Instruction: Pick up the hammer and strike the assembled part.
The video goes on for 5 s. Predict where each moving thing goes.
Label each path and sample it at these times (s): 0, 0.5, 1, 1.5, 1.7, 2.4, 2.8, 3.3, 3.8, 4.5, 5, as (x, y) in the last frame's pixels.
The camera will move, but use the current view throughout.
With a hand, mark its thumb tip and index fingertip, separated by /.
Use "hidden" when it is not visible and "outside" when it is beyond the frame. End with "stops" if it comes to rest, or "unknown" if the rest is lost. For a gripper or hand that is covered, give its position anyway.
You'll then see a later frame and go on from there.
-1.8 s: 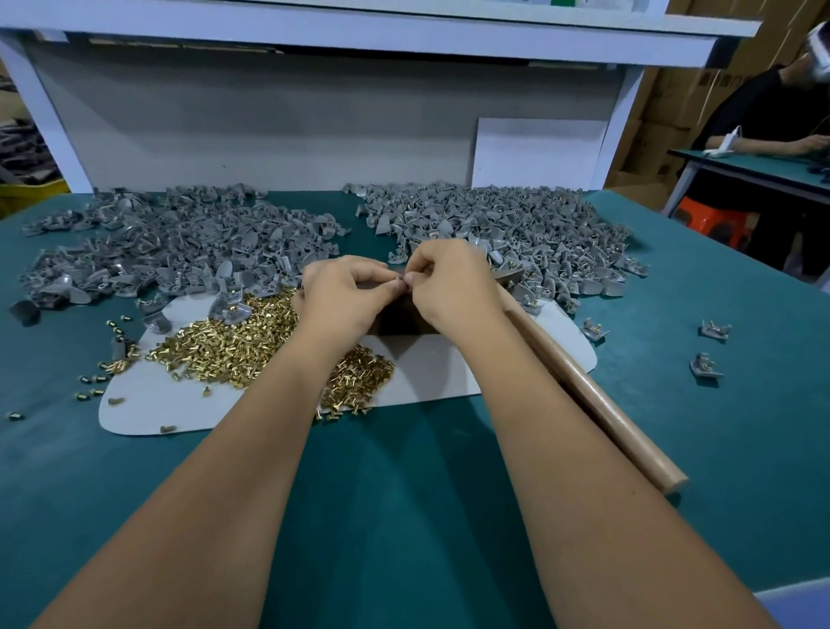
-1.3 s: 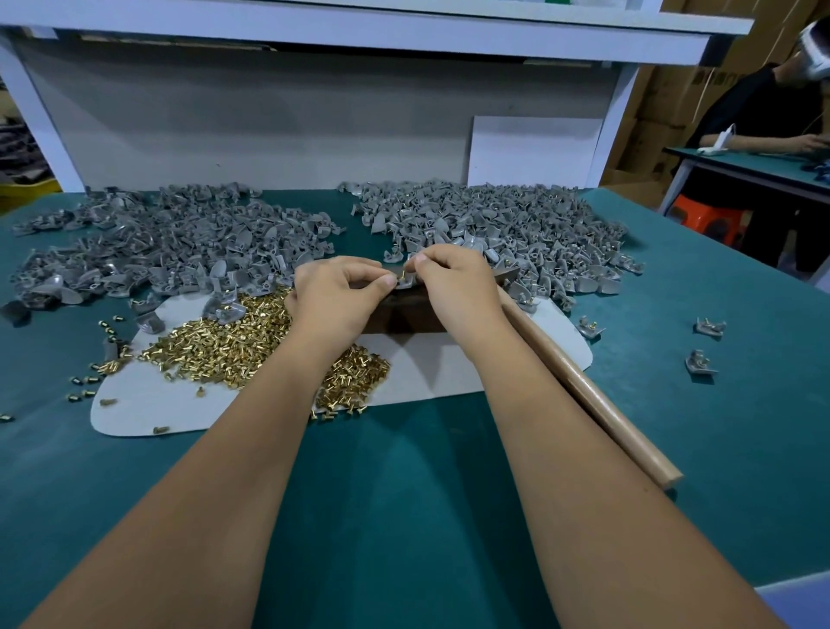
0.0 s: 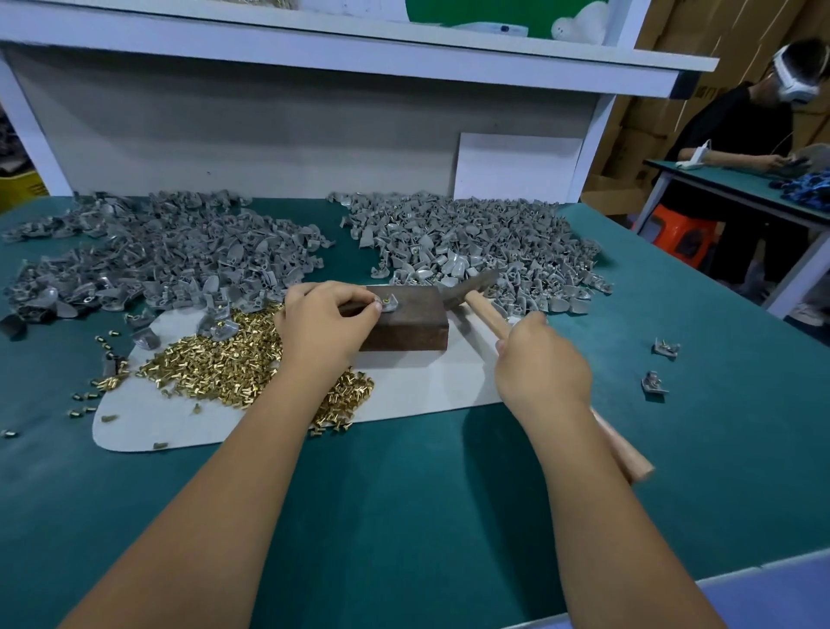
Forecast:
wooden-handled hammer: (534, 368) (520, 323) (506, 332) (502, 321) (508, 328) (506, 346) (510, 341) (510, 343) (500, 349) (533, 361) (539, 373)
small gray plastic part: (388, 303) (387, 302) (389, 306) (391, 304) (392, 303) (390, 305) (391, 304) (390, 301) (389, 306) (383, 283) (384, 284)
right hand: (515, 343)/(528, 333) (481, 296)/(470, 255) (463, 307)/(445, 267) (472, 308)/(460, 268) (478, 302)/(463, 263) (470, 325)/(456, 284) (475, 326)/(466, 285) (474, 319)/(460, 278) (469, 326)/(456, 285) (513, 324)/(514, 289) (513, 338)/(517, 327)

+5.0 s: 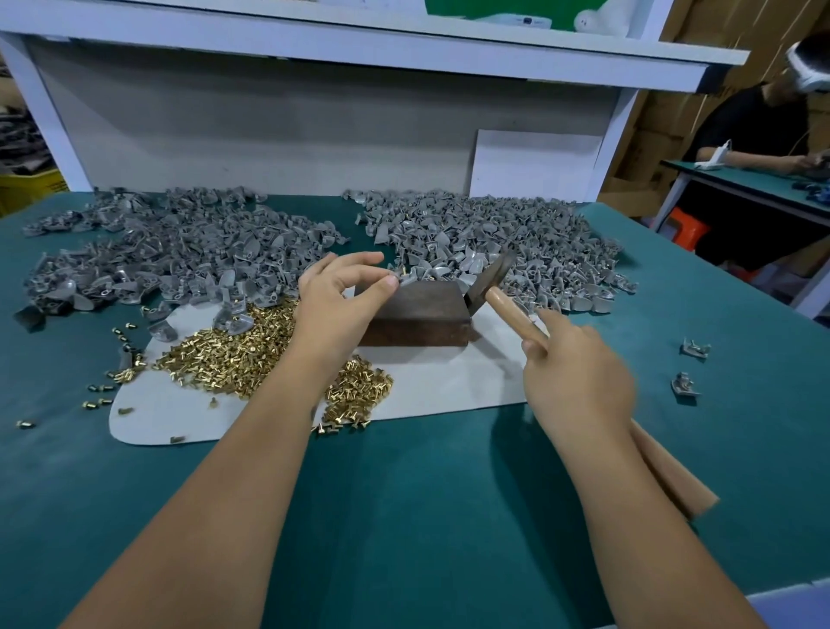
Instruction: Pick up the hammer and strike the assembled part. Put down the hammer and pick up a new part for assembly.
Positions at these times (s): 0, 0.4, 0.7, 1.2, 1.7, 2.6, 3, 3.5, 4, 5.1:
wooden-handled hammer: (567, 371) (564, 338) (527, 319) (521, 338) (524, 328) (560, 378) (543, 376) stops
small gray plastic part: (403, 278) (399, 298) (400, 298) (398, 300) (399, 296) (408, 283) (407, 279) hidden hidden hidden
left hand: (393, 274)/(398, 280) (389, 293)/(389, 300) (392, 292)/(389, 304) (389, 290)/(390, 300) (389, 289)/(390, 298) (401, 279)/(405, 283) (401, 279)/(406, 277) (244, 298)/(248, 262) (259, 313)/(238, 329) (380, 286)/(386, 274)
right hand: (536, 335)/(539, 324) (541, 306)/(550, 306) (495, 292)/(478, 245) (485, 323)/(460, 269) (506, 315)/(492, 262) (526, 320)/(529, 326) (409, 266)/(399, 277) (321, 288)/(320, 289) (301, 353)/(299, 357) (422, 277)/(416, 281)

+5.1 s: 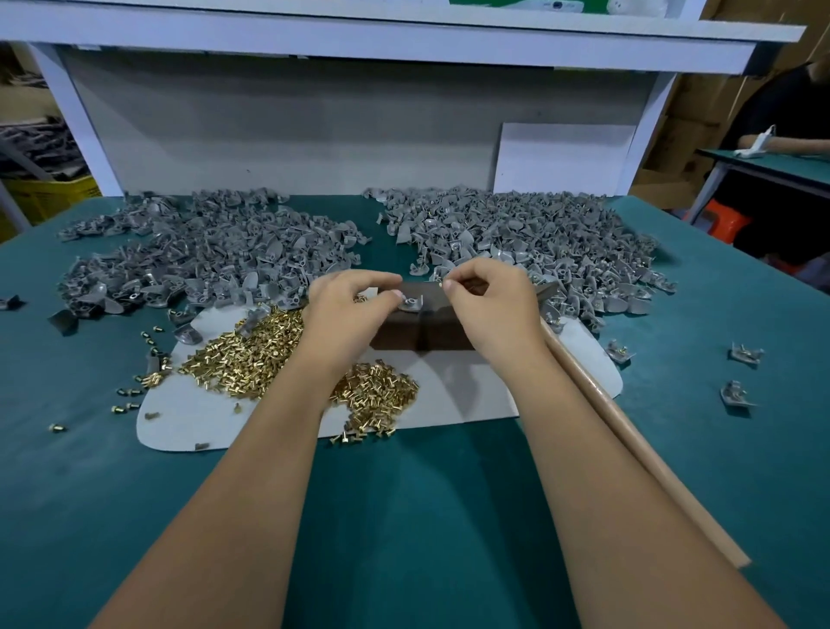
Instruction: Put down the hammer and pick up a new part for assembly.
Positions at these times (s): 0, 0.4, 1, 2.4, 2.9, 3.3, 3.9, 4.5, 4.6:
left hand: (404, 288)/(410, 276) (415, 300)/(419, 298) (419, 301)/(416, 301) (415, 297)/(417, 301) (418, 296)/(415, 302) (418, 293)/(415, 303) (417, 289)/(414, 305) (419, 290)/(417, 298) (419, 290)/(417, 300)
right hand: (447, 279)/(441, 283) (426, 294)/(420, 298) (423, 292)/(418, 298) (417, 289)/(418, 300) (424, 293)/(420, 302) (432, 281)/(429, 300) (424, 278)/(436, 292) stops

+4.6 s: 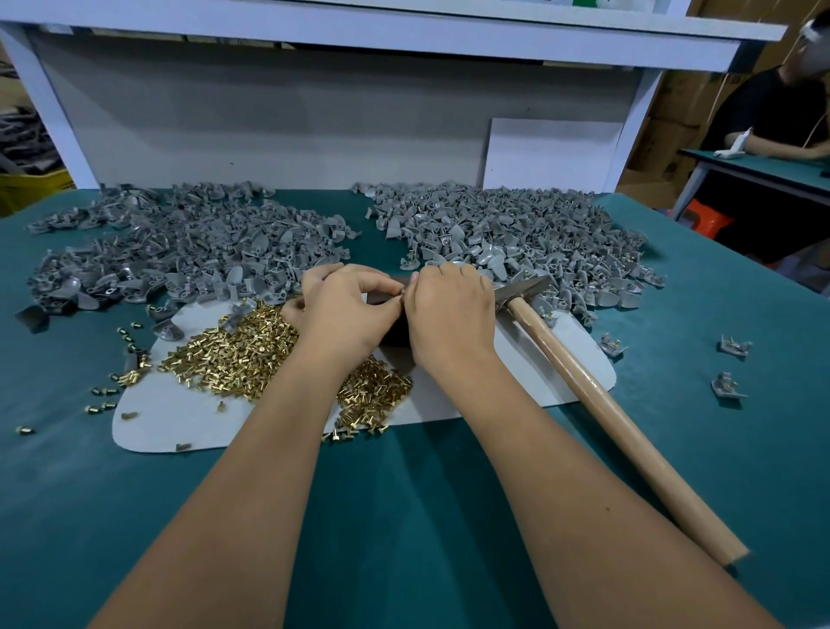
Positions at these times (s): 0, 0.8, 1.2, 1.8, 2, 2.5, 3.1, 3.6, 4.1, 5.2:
left hand: (411, 283)/(409, 293) (409, 289)/(406, 299) (410, 289)/(407, 299) (401, 270)/(409, 288) (403, 269)/(408, 278) (408, 268)/(409, 277) (407, 294)/(405, 296) stops
right hand: (420, 273)/(428, 287) (441, 243)/(432, 284) (422, 293)/(406, 289) (418, 274)/(407, 272) (412, 275)/(400, 271) (421, 270)/(416, 271) (420, 283)/(407, 287) (416, 286)/(407, 292) (413, 285)/(410, 291) (430, 276)/(416, 277)

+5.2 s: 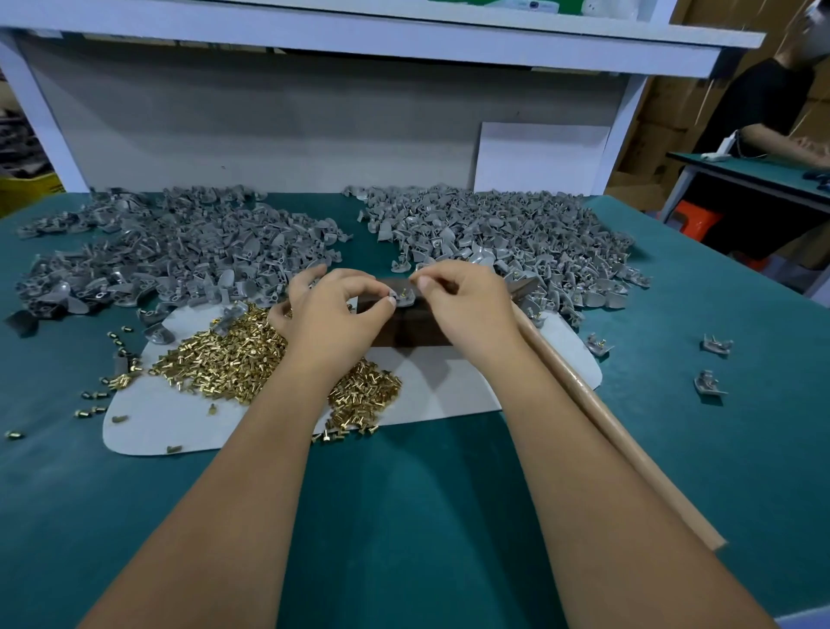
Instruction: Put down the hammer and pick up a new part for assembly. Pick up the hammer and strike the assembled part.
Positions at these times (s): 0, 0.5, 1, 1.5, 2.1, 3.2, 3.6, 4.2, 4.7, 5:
wooden-handled hammer: (587, 396) (587, 396) (575, 372) (577, 321) (542, 341) (546, 333) (541, 330) (546, 343) (545, 331) (551, 332)
right hand: (420, 278)/(406, 279) (427, 272)/(408, 274) (541, 358)/(545, 354) (515, 287)/(500, 234) (484, 301)/(456, 238) (481, 295)/(454, 220) (484, 298)/(456, 214) (484, 305)/(450, 230) (486, 295)/(454, 221) (491, 289)/(458, 211)

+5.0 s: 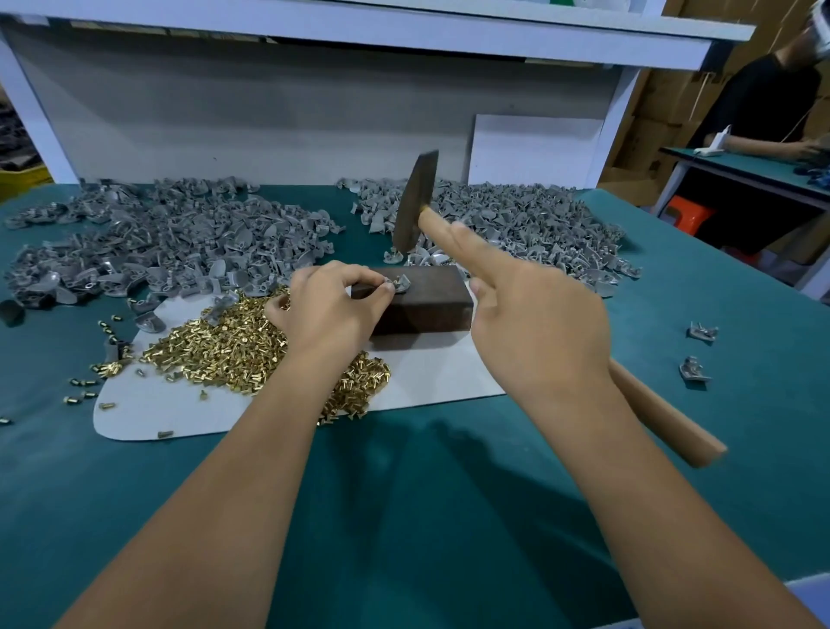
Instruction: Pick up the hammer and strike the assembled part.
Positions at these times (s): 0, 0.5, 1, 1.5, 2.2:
wooden-handled hammer: (534, 313) (547, 311) (563, 346) (592, 380) (592, 380)
small gray plastic part: (399, 283) (397, 277) (400, 275) (419, 274) hidden
left hand: (393, 277)/(390, 291) (387, 275)/(391, 285) (390, 270)/(395, 282) (417, 270)/(420, 263) (368, 229)/(376, 191)
right hand: (480, 276)/(446, 197) (518, 269)/(513, 242) (533, 311)/(527, 301) (418, 278)/(407, 263) (487, 232)/(502, 200)

